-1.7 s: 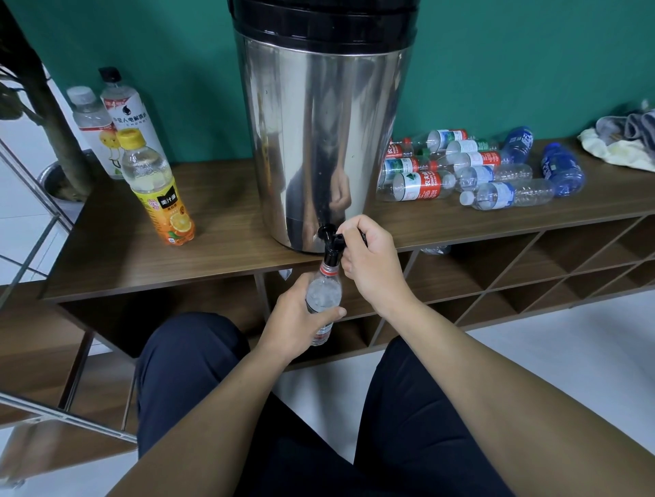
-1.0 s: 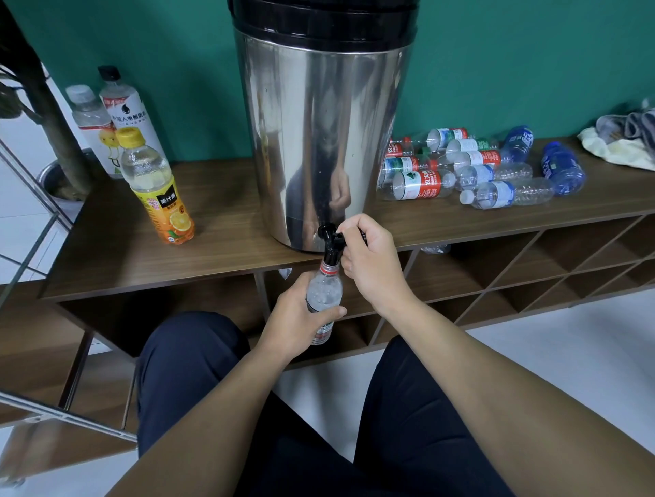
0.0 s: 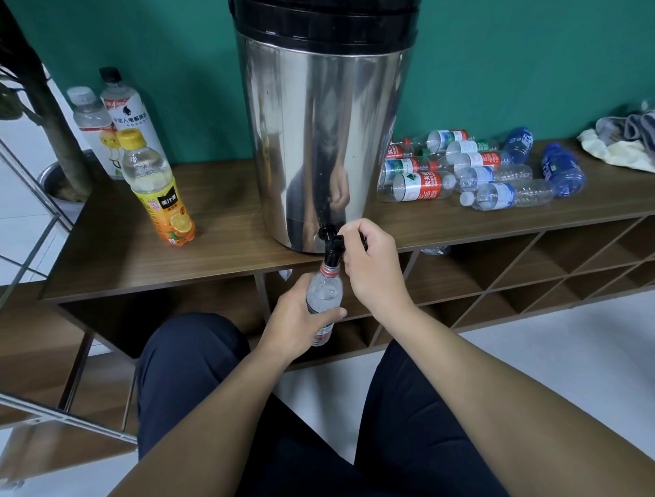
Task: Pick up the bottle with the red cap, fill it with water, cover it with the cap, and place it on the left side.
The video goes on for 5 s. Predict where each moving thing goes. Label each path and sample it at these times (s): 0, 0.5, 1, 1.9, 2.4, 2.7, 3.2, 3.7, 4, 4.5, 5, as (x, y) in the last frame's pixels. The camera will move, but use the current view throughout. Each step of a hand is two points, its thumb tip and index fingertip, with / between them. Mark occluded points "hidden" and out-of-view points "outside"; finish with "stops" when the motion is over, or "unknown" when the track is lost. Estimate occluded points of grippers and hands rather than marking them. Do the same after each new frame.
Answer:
clear water bottle with red label: (324, 302) (324, 302) (324, 302) (339, 303) (337, 307) (341, 310) (310, 301) (246, 253) (227, 228) (193, 205) (194, 191)
red bottle cap: hidden hidden hidden (381, 238) (364, 261) (357, 273) (323, 246) (248, 196) (221, 161) (184, 148) (186, 135)
black dispenser tap lever: (352, 242) (351, 241) (339, 224) stops
left hand: (342, 312)/(330, 280) (344, 311)/(330, 280) (343, 310)/(330, 281) (357, 315)/(344, 289) (357, 320)/(341, 291) (360, 325)/(348, 286) (337, 313)/(323, 266) (279, 260)/(258, 217) (257, 225)/(232, 195) (219, 217)/(197, 175) (171, 219)/(150, 205)
right hand: (349, 229)/(337, 237) (350, 228)/(337, 235) (332, 224)/(327, 222) (375, 247)/(380, 225) (357, 266)/(357, 257) (354, 279)/(347, 263) (310, 258)/(315, 246) (245, 200)/(233, 197) (193, 156)/(235, 165) (192, 212)/(202, 168) (194, 214)/(207, 189)

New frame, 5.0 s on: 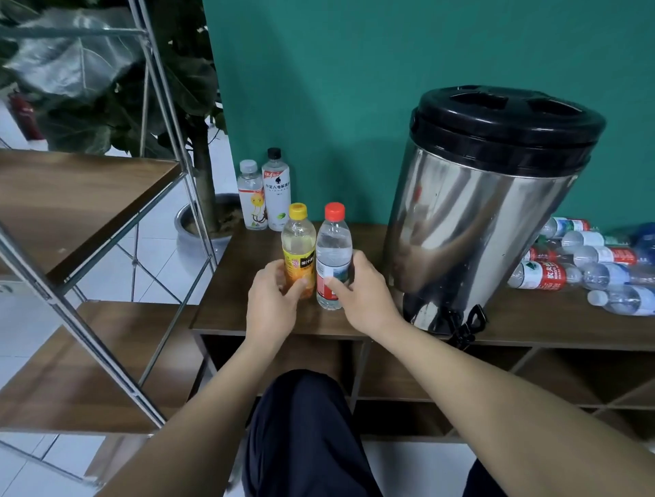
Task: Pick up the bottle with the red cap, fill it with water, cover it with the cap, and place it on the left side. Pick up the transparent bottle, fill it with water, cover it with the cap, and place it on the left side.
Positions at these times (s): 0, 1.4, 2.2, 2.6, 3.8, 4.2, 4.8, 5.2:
clear water bottle with red label: (334, 259) (328, 190) (332, 195) stops
red bottle cap: (335, 211) (331, 154) stops
orange juice bottle with yellow cap: (300, 252) (302, 189) (308, 195) stops
clear water bottle with blue label: (635, 300) (635, 300) (635, 300) (635, 300) (645, 310) (622, 295) (574, 331) (538, 347)
white bottle cap: (597, 298) (597, 298) (597, 298) hidden (611, 304) (598, 261) (625, 259) (611, 267)
left hand: (305, 278)/(289, 262) (306, 216)/(309, 213) (360, 211)/(368, 220) (604, 261)/(618, 268) (625, 307)/(622, 298) outside/(636, 255) outside/(616, 281) (634, 375)/(578, 305)
right hand: (327, 278)/(340, 256) (322, 218)/(330, 211) (383, 215)/(365, 214) (645, 270)/(642, 266) outside outside outside (602, 271)/(630, 304)

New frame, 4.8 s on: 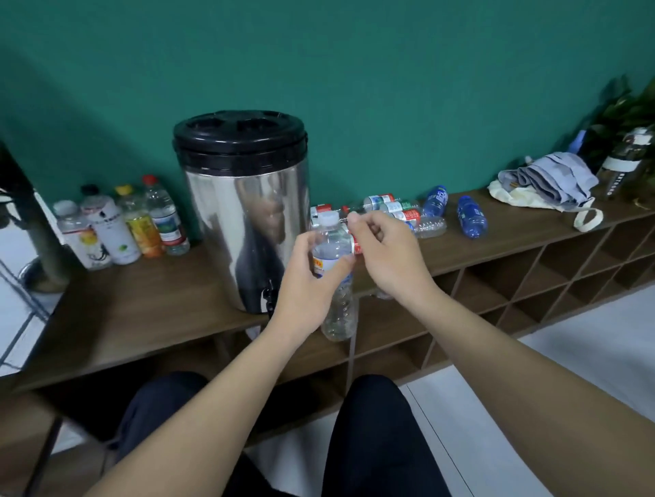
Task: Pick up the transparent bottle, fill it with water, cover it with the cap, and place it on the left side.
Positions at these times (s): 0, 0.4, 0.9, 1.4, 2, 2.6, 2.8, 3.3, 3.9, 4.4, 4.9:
clear water bottle with blue label: (336, 277) (308, 296) (298, 328) (298, 358) (279, 365) (277, 361) stops
white bottle cap: (329, 218) (307, 226) (308, 252) (314, 290) (320, 289) hidden hidden hidden hidden hidden hidden
black dispenser tap lever: (269, 292) (269, 292) (269, 292) (269, 292) (269, 292) (269, 292) (269, 285) (285, 296) stops
left hand: (350, 253)/(331, 234) (338, 293)/(305, 257) (325, 316)/(314, 296) (321, 347)/(314, 330) (297, 375)/(289, 349) (295, 362)/(283, 340) (295, 358)/(283, 336) stops
right hand: (353, 214)/(354, 239) (301, 230)/(328, 247) (303, 257)/(313, 264) (318, 293)/(311, 292) (321, 291)/(321, 287) (287, 269)/(279, 283) (254, 274)/(262, 288) (293, 284)/(280, 295) (280, 286)/(276, 298) stops

